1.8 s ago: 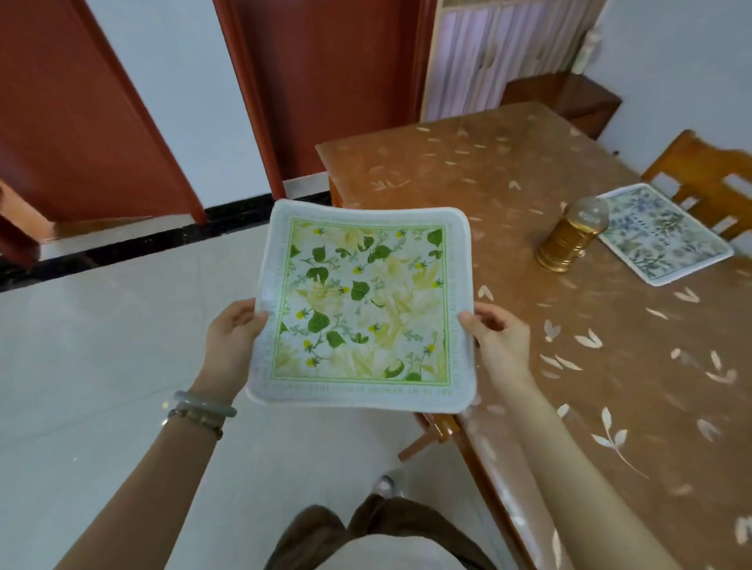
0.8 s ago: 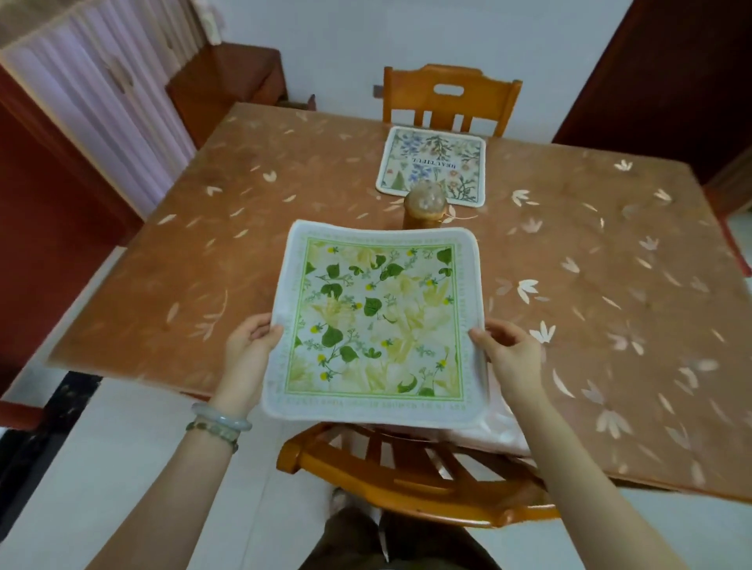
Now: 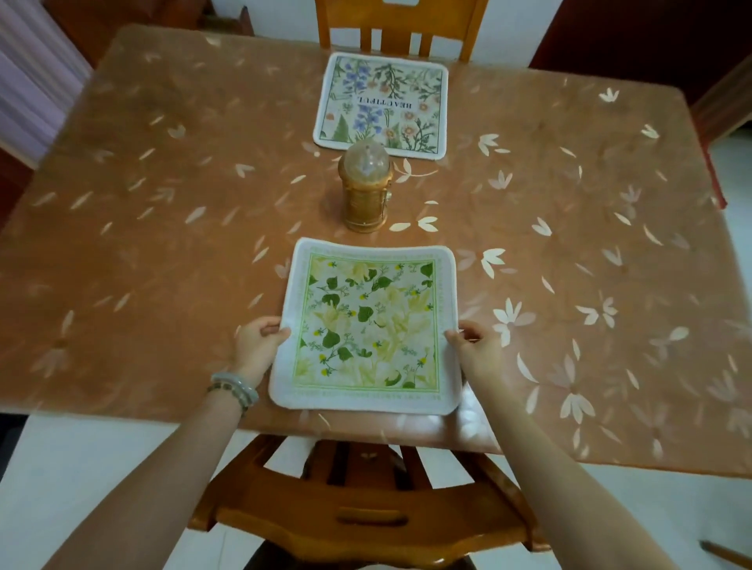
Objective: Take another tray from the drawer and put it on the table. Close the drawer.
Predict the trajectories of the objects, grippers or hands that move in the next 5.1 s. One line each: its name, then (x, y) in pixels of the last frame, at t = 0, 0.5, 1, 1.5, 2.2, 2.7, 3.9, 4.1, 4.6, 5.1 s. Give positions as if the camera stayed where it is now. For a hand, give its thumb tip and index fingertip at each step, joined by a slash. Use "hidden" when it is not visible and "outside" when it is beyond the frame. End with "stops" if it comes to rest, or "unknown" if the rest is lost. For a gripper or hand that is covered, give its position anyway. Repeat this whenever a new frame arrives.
left hand: (291, 332)/(290, 326) (299, 339)/(294, 333) (298, 339)/(294, 331) (315, 320)/(297, 298) (347, 279)/(333, 246) (334, 348)/(314, 310) (364, 401)/(353, 353) (364, 395)/(358, 351) (407, 486)/(408, 363) outside
right hand: (450, 333)/(449, 327) (459, 350)/(456, 356) (459, 354)/(461, 360) (443, 321)/(459, 307) (402, 274)/(416, 251) (419, 330)/(436, 301) (370, 406)/(371, 366) (371, 399)/(371, 356) (448, 514)/(517, 421) outside

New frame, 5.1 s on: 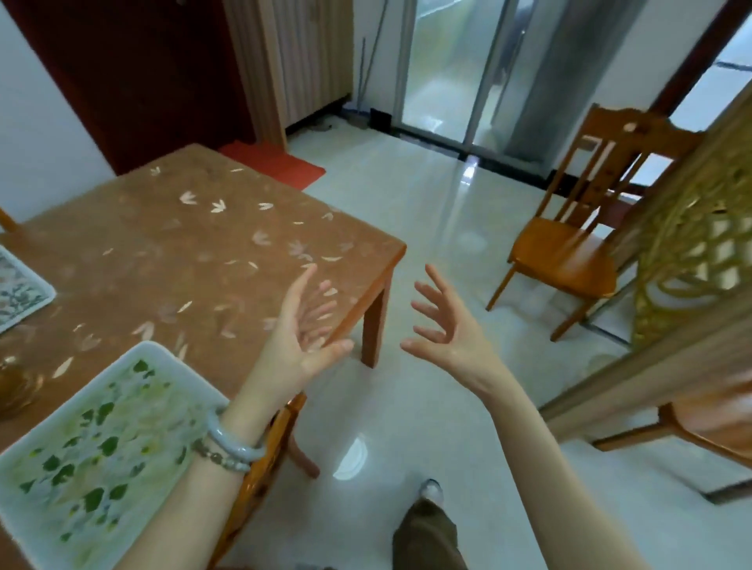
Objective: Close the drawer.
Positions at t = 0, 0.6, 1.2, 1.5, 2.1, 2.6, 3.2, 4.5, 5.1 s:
left hand: (358, 342)/(319, 262) (541, 242)/(519, 199) (495, 167)/(474, 144) (472, 132)/(450, 114) (414, 109)/(391, 89) (329, 85)/(307, 63) (242, 59)/(216, 47) outside outside
right hand: (396, 343)/(425, 265) (563, 250)/(576, 205) (508, 172)/(514, 149) (481, 135)/(484, 114) (428, 101)/(415, 82) (343, 74)/(329, 60) (252, 52)/(233, 43) outside outside

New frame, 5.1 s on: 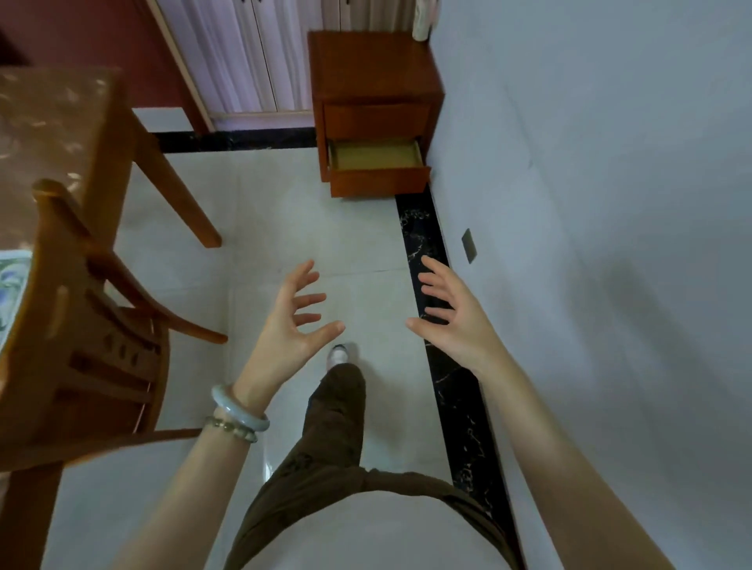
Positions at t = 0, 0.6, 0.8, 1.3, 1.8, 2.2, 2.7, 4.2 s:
left hand: (343, 319)/(313, 258) (359, 122)/(339, 81) (372, 82)/(350, 48) (380, 20)/outside (377, 9)/outside (385, 65)/(369, 45) (370, 126)/(356, 110) (360, 171)/(357, 155)
right hand: (404, 320)/(420, 256) (398, 113)/(413, 77) (411, 72)/(423, 39) (416, 17)/outside (403, 8)/outside (410, 56)/(415, 35) (394, 127)/(399, 104) (383, 171)/(382, 156)

